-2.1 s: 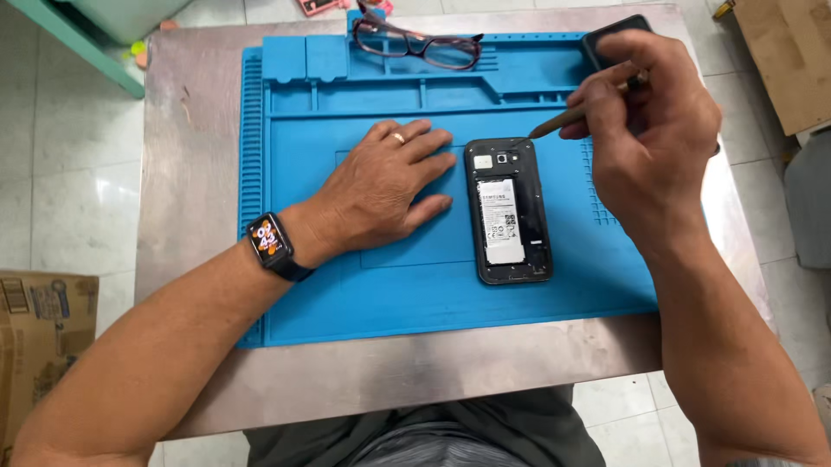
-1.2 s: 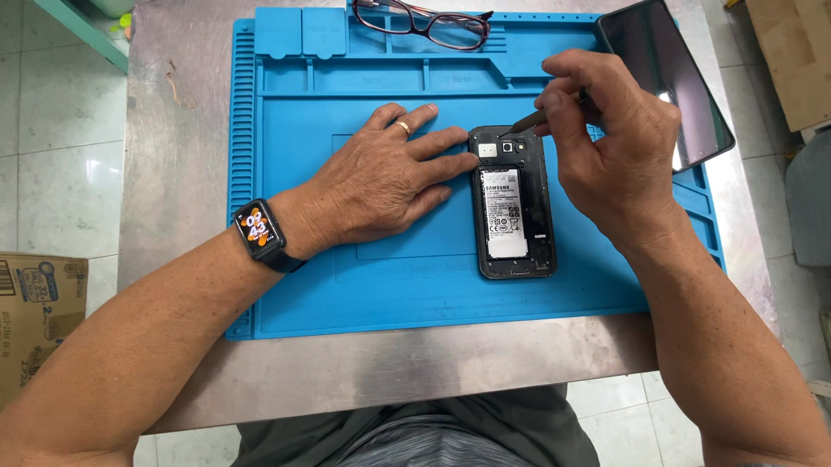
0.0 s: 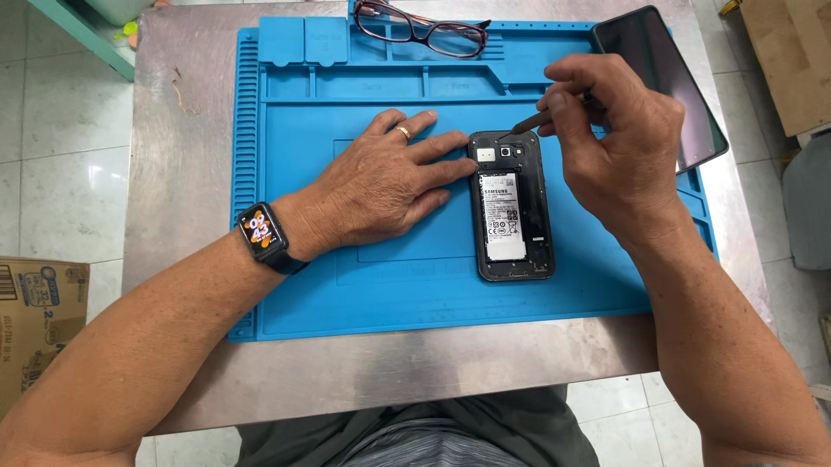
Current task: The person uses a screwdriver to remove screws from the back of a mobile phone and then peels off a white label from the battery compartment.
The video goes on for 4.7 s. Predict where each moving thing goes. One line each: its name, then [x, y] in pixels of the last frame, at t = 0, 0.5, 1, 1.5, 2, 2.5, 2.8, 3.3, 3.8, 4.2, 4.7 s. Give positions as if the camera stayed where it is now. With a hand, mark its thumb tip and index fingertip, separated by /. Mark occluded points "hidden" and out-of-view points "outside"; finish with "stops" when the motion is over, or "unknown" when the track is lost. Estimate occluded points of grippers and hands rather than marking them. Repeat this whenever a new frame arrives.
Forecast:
dark precision screwdriver: [551, 113] [548, 115] [527, 99] [517, 100] hidden hidden hidden hidden hidden hidden [508, 119]
right hand: [560, 89]/[552, 76] [554, 91]/[545, 80] [500, 81]/[515, 54] [517, 77]/[491, 23] [501, 119]/[461, 45] [492, 92]/[500, 35] [493, 93]/[506, 25] [486, 94]/[494, 40] [483, 93]/[489, 33] [497, 91]/[479, 32] [503, 108]/[475, 25]

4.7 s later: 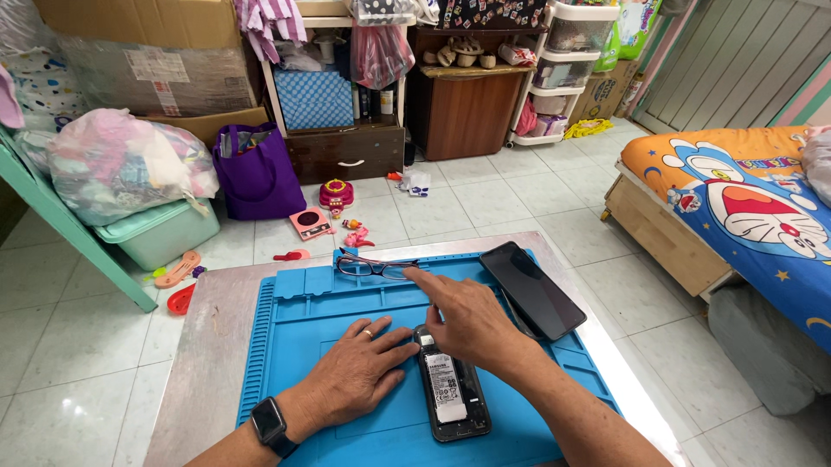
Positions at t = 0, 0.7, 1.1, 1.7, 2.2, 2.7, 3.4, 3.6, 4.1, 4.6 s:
right hand: [434, 310]/[407, 269] [429, 316]/[399, 281] [429, 301]/[419, 279] [435, 302]/[414, 273] [421, 300]/[418, 305] [432, 306]/[407, 274] [432, 308]/[407, 275] [421, 302]/[413, 274] [429, 305]/[406, 274] [429, 302]/[410, 267]

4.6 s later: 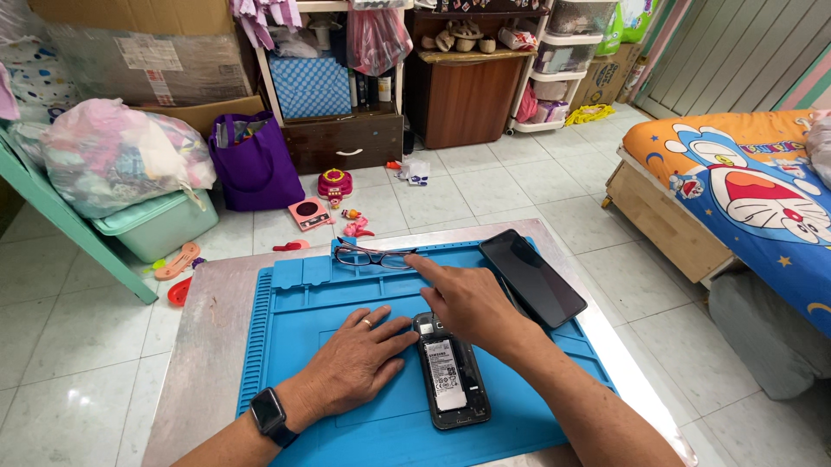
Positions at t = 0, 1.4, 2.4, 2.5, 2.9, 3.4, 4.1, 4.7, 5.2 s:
dark precision screwdriver: hidden [435, 295] [479, 284] [477, 285] [474, 287] [463, 298] [459, 303] [449, 308] [450, 307]
right hand: [427, 289]/[408, 255] [434, 296]/[403, 270] [467, 271]/[464, 259] [465, 274]/[460, 260] [456, 276]/[454, 261] [445, 283]/[442, 272] [444, 305]/[439, 284] [449, 302]/[423, 276] [438, 322]/[397, 296]

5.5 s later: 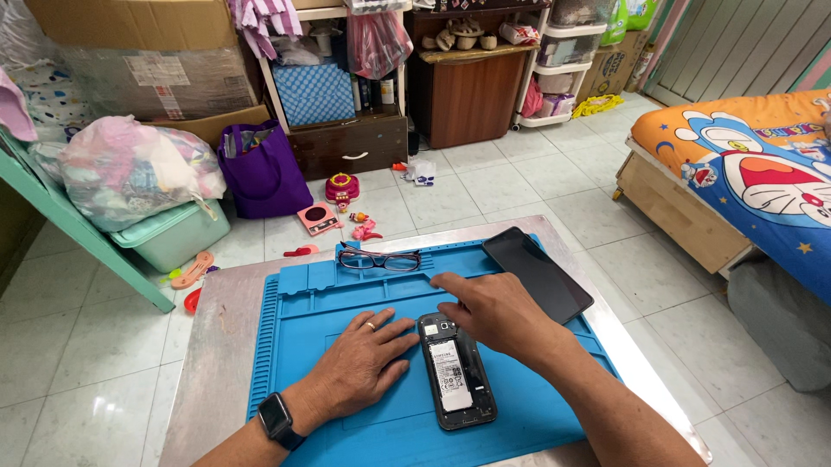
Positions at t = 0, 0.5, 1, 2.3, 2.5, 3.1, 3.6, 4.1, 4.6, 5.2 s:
left hand: [407, 364]/[420, 339] [407, 364]/[420, 335] [420, 391]/[427, 324] [420, 418]/[420, 315] [421, 419]/[421, 316] [424, 417]/[429, 328] [422, 422]/[441, 354] [419, 410]/[422, 331] [419, 405]/[425, 336] [418, 403]/[425, 340]
right hand: [442, 308]/[435, 284] [431, 363]/[444, 246] [434, 309]/[426, 277] [447, 318]/[432, 255] [441, 321]/[437, 253] [444, 315]/[445, 249] [435, 310]/[425, 262] [444, 299]/[445, 285] [454, 309]/[430, 286] [449, 307]/[433, 292]

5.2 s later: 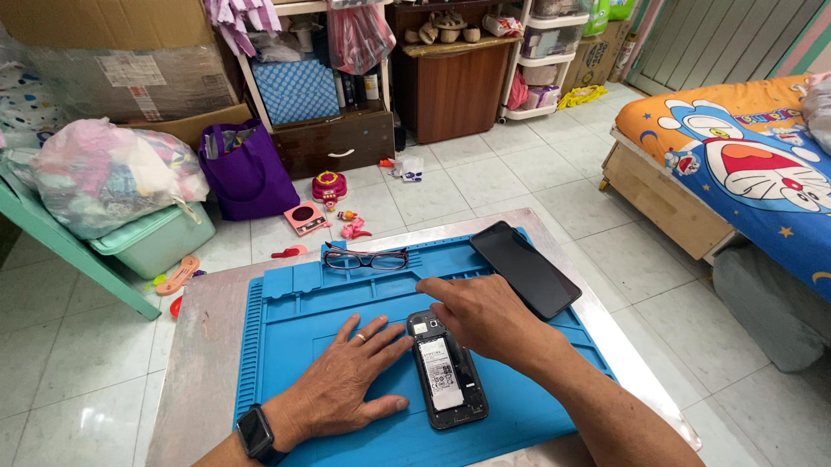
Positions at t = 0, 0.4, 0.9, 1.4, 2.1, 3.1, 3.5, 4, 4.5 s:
dark precision screwdriver: hidden hidden hidden hidden [448, 309] [476, 302] [495, 324] stops
right hand: [437, 305]/[421, 290] [434, 309]/[424, 288] [435, 311]/[413, 298] [436, 317]/[406, 295] [449, 306]/[411, 276] [459, 288]/[441, 270] [488, 305]/[472, 299] [484, 304]/[469, 297] [481, 305]/[467, 298]

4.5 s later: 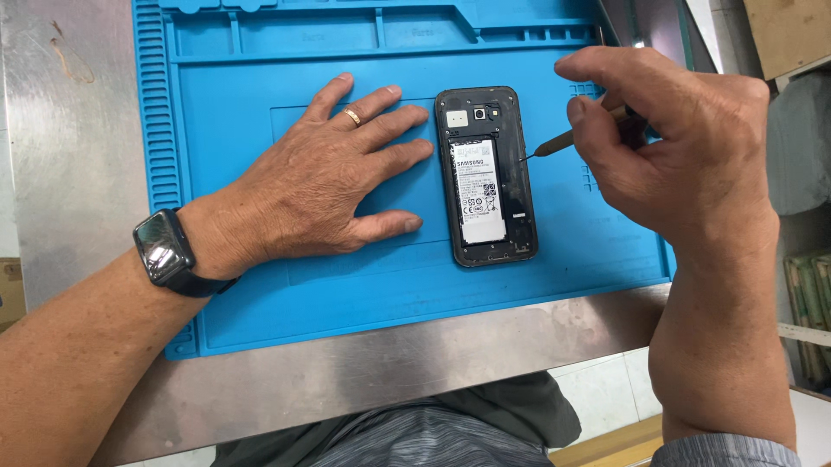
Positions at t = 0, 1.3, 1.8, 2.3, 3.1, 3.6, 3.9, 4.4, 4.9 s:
dark precision screwdriver: [592, 127] outside [671, 11] [545, 145] [546, 151] [546, 154] [547, 151] [549, 146] [551, 141]
left hand: [414, 228]/[426, 147] [420, 56]/outside [416, 162]/[442, 55] [418, 238]/[431, 158] [417, 238]/[430, 157] [417, 234]/[430, 157] [418, 233]/[428, 156] [416, 235]/[427, 156] [422, 264]/[446, 159]
right hand: [584, 90]/[568, 72] outside outside [525, 136]/[480, 78] [528, 139]/[503, 75] [509, 155]/[499, 90] [524, 171]/[477, 122] [519, 134]/[518, 79] [529, 153]/[508, 75]

